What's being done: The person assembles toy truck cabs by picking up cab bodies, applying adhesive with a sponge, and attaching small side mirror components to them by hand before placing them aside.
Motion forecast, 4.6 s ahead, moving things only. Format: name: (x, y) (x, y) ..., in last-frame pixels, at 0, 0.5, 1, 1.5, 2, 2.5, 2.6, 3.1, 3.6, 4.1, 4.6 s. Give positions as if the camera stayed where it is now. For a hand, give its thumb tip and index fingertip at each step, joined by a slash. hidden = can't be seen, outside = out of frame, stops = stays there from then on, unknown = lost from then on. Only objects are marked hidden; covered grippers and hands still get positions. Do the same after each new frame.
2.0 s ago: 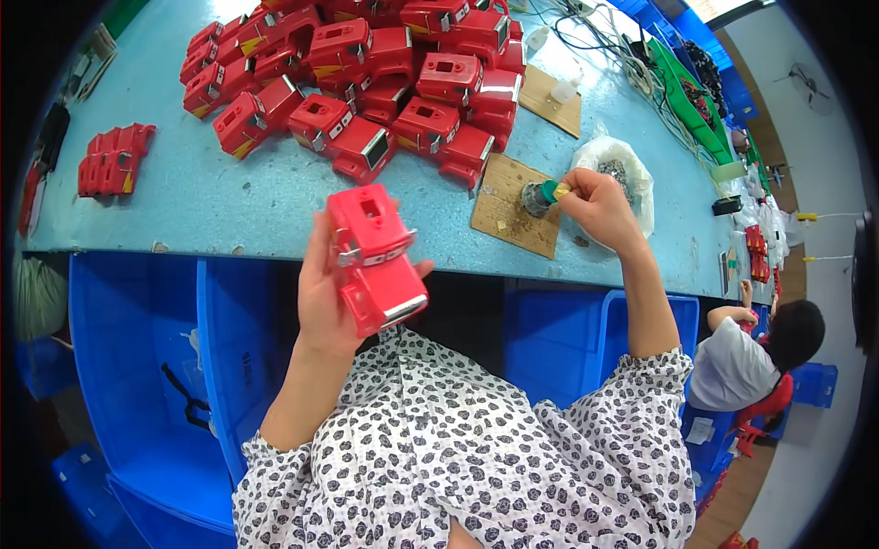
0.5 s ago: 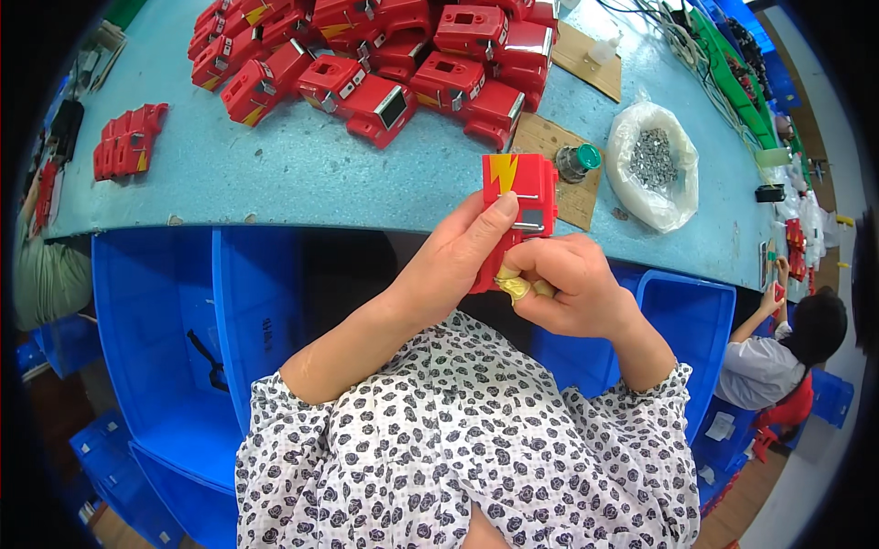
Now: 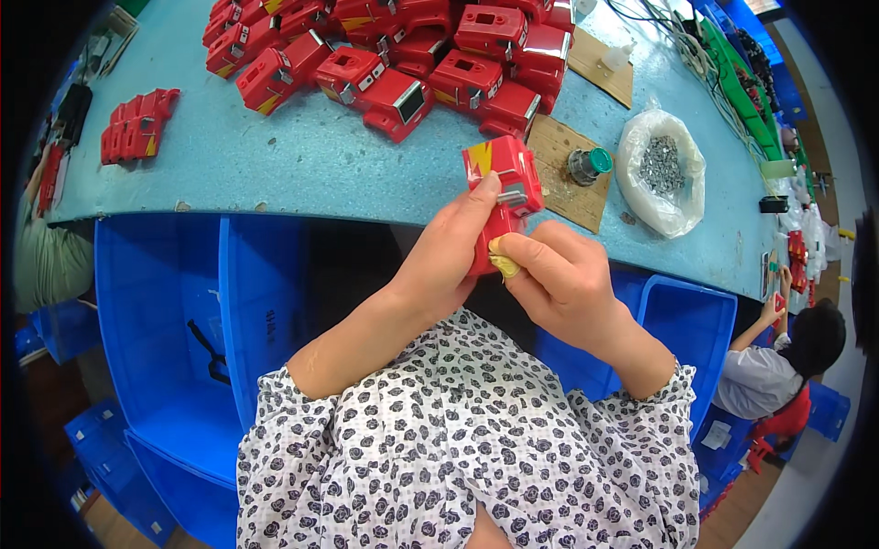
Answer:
red toy truck cab: (503, 196) (500, 205) (504, 210) (509, 215) (510, 221) (515, 224) (515, 223) (517, 223) (513, 221) stops
small silver plastic part: hidden hidden hidden hidden (664, 165) (647, 171) (643, 169) (607, 165) (607, 165) (616, 161) (545, 264)
left hand: (490, 177)/(526, 189) (476, 178)/(521, 186) (473, 172)/(523, 180) (480, 176)/(538, 196) (479, 184)/(535, 199) stops
right hand: (512, 265)/(505, 244) (507, 267)/(504, 233) (576, 224)/(577, 186) (658, 176)/(659, 172) (674, 171)/(665, 161) (660, 174)/(650, 167) (654, 174)/(645, 166) (615, 168)/(619, 170) (617, 169)/(621, 170) (626, 167)/(622, 168) (564, 271)/(559, 264)

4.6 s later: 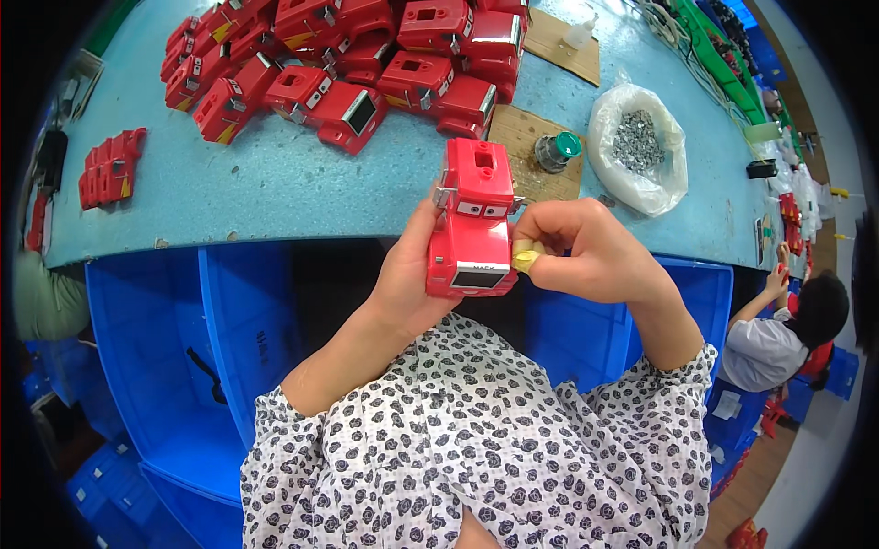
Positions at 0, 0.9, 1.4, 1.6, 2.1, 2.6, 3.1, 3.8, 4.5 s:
red toy truck cab: (474, 220) (474, 219) (458, 212) (459, 215) (454, 209) (464, 211) (448, 203) (453, 208) (436, 198)
small silver plastic part: (515, 262) (511, 259) (495, 244) (495, 241) (494, 232) (501, 249) (492, 223) (490, 241) hidden
left hand: (429, 193)/(485, 189) (429, 185)/(485, 178) (415, 187)/(469, 179) (422, 188)/(473, 186) (416, 183)/(467, 179) (429, 181)/(477, 179) (417, 178)/(466, 173) (419, 182)/(468, 177) (404, 180)/(458, 177)
right hand: (536, 267)/(530, 261) (524, 269)/(522, 260) (505, 255)/(502, 248) (502, 243)/(499, 242) (509, 233)/(503, 219) (511, 246)/(508, 230) (506, 221)/(502, 205) (504, 236)/(495, 218) (516, 203)/(504, 194)

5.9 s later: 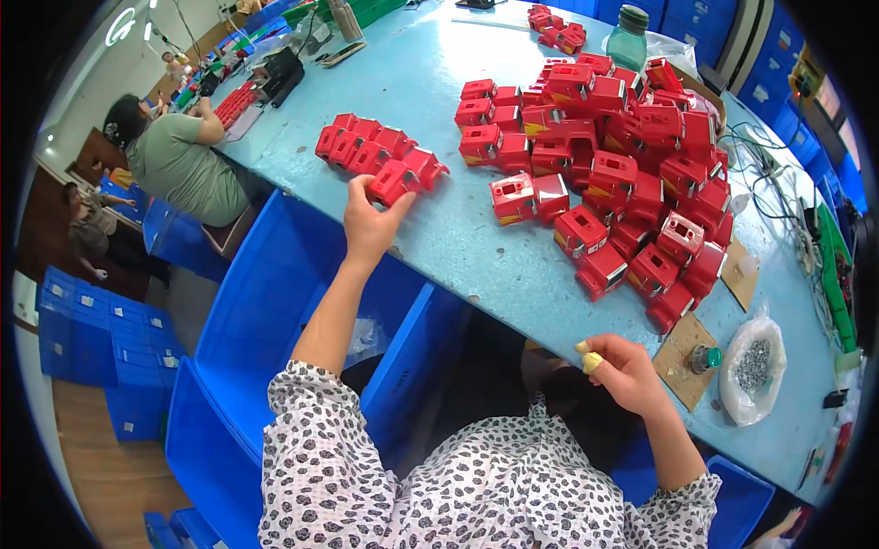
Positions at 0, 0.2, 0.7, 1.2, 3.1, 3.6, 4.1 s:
red toy truck cab: (407, 176) (391, 144) (377, 129) stops
left hand: (411, 196)/(376, 178) (401, 161)/(365, 149) (258, 410)/(307, 253) (102, 325)/(103, 307) unknown
right hand: (590, 360)/(583, 351) (607, 351)/(603, 347) (601, 357)/(597, 350) unknown

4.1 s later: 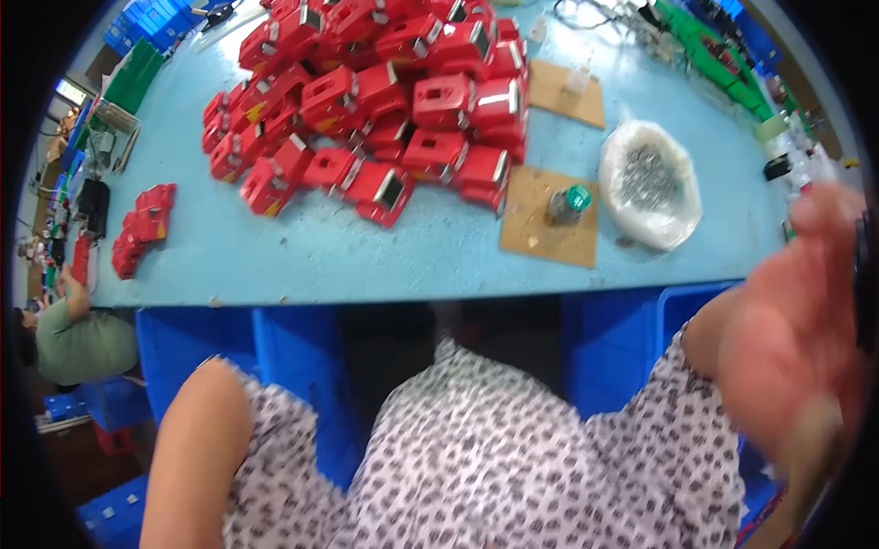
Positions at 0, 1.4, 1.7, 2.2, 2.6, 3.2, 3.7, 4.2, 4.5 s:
red toy truck cab: (368, 14) (296, 257) (293, 246) (382, 308) (461, 273) (457, 269) (458, 255) (463, 254) (473, 252)
small silver plastic part: hidden hidden (639, 181) (617, 194) (588, 231) (571, 229) (582, 206) stops
right hand: (713, 200)/(739, 136) (638, 190)/(637, 185) (646, 188)/(641, 179) (630, 199)/(620, 192) (598, 232)/(589, 222) (581, 231)/(573, 231) (591, 208)/(594, 210) stops

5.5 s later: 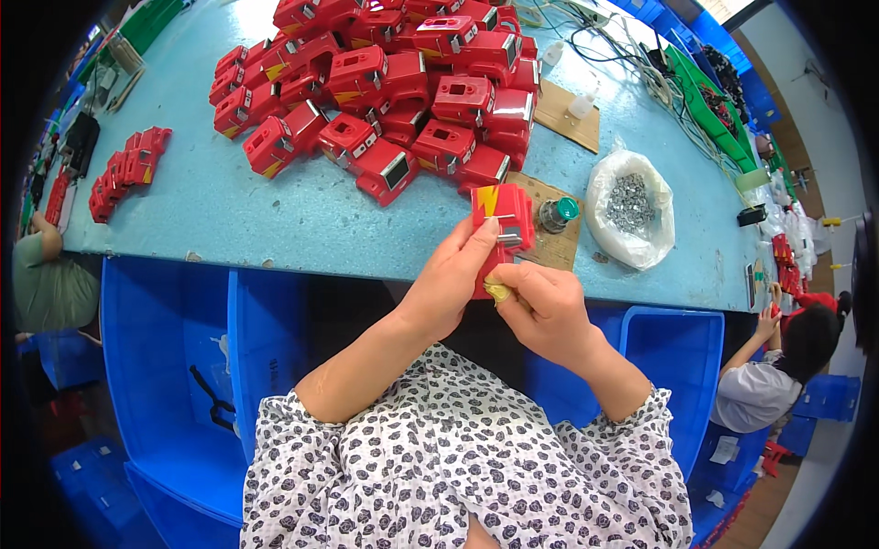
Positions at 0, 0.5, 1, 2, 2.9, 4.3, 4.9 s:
red toy truck cab: (501, 233) (499, 243) (507, 265) (503, 273) (509, 274) (496, 271) (490, 268)
small silver plastic part: hidden hidden hidden (633, 214) (629, 219) (585, 221) (574, 212)
left hand: (492, 222)/(513, 219) (479, 226)/(516, 227) (485, 237)/(526, 244) (479, 244)/(521, 252) (487, 249)/(528, 257) (473, 246)/(514, 253) (463, 243)/(508, 248)
right hand: (501, 296)/(498, 277) (499, 302)/(493, 274) (634, 219)/(635, 211) (637, 214)/(632, 214) (638, 217)/(632, 209) (594, 223)/(587, 220) (584, 216)/(589, 216)

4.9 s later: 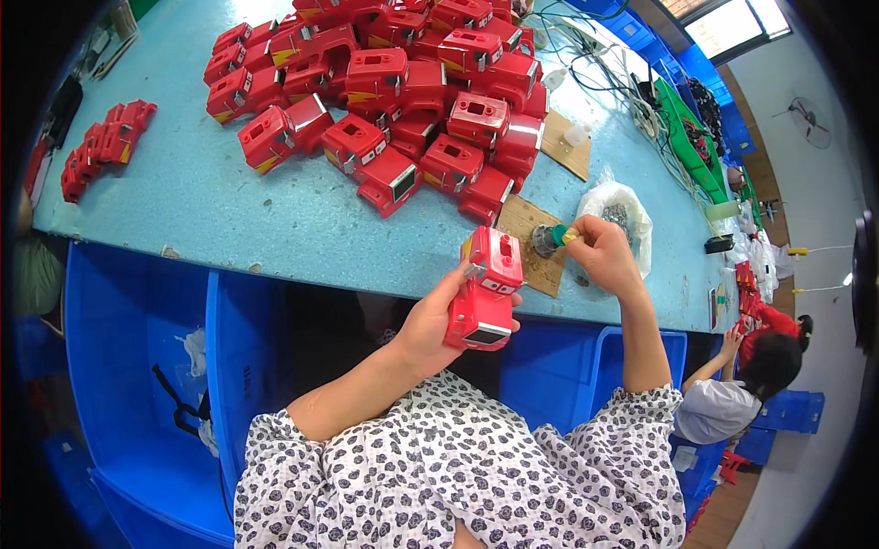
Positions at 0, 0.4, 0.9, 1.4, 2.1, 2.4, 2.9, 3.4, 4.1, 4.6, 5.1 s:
red toy truck cab: (486, 288) (487, 290) (481, 282) (479, 283) (474, 273) (473, 275) (463, 269) (461, 275) (459, 273) (488, 253) (143, 165)
small silver plastic part: (563, 237) (565, 239) (510, 318) (509, 311) (502, 306) (504, 304) (497, 294) (494, 301) hidden hidden hidden
left hand: (463, 262)/(505, 269) (460, 263)/(505, 270) (452, 256)/(495, 258) (456, 256)/(497, 260) (447, 250)/(485, 248) (447, 250)/(486, 249) (438, 247)/(478, 249) (438, 252)/(478, 253) (435, 252)/(477, 252) (448, 227)/(497, 230) (137, 165)/(120, 172)
right hand: (572, 242)/(576, 242) (574, 242)/(574, 244) (523, 323)/(519, 320) (517, 319)/(512, 316) (509, 312)/(505, 309) (507, 312)/(503, 306) (512, 299)/(505, 288) (506, 304)/(504, 291) (511, 293)/(507, 280) (522, 311)/(500, 302) (617, 228)/(613, 220)

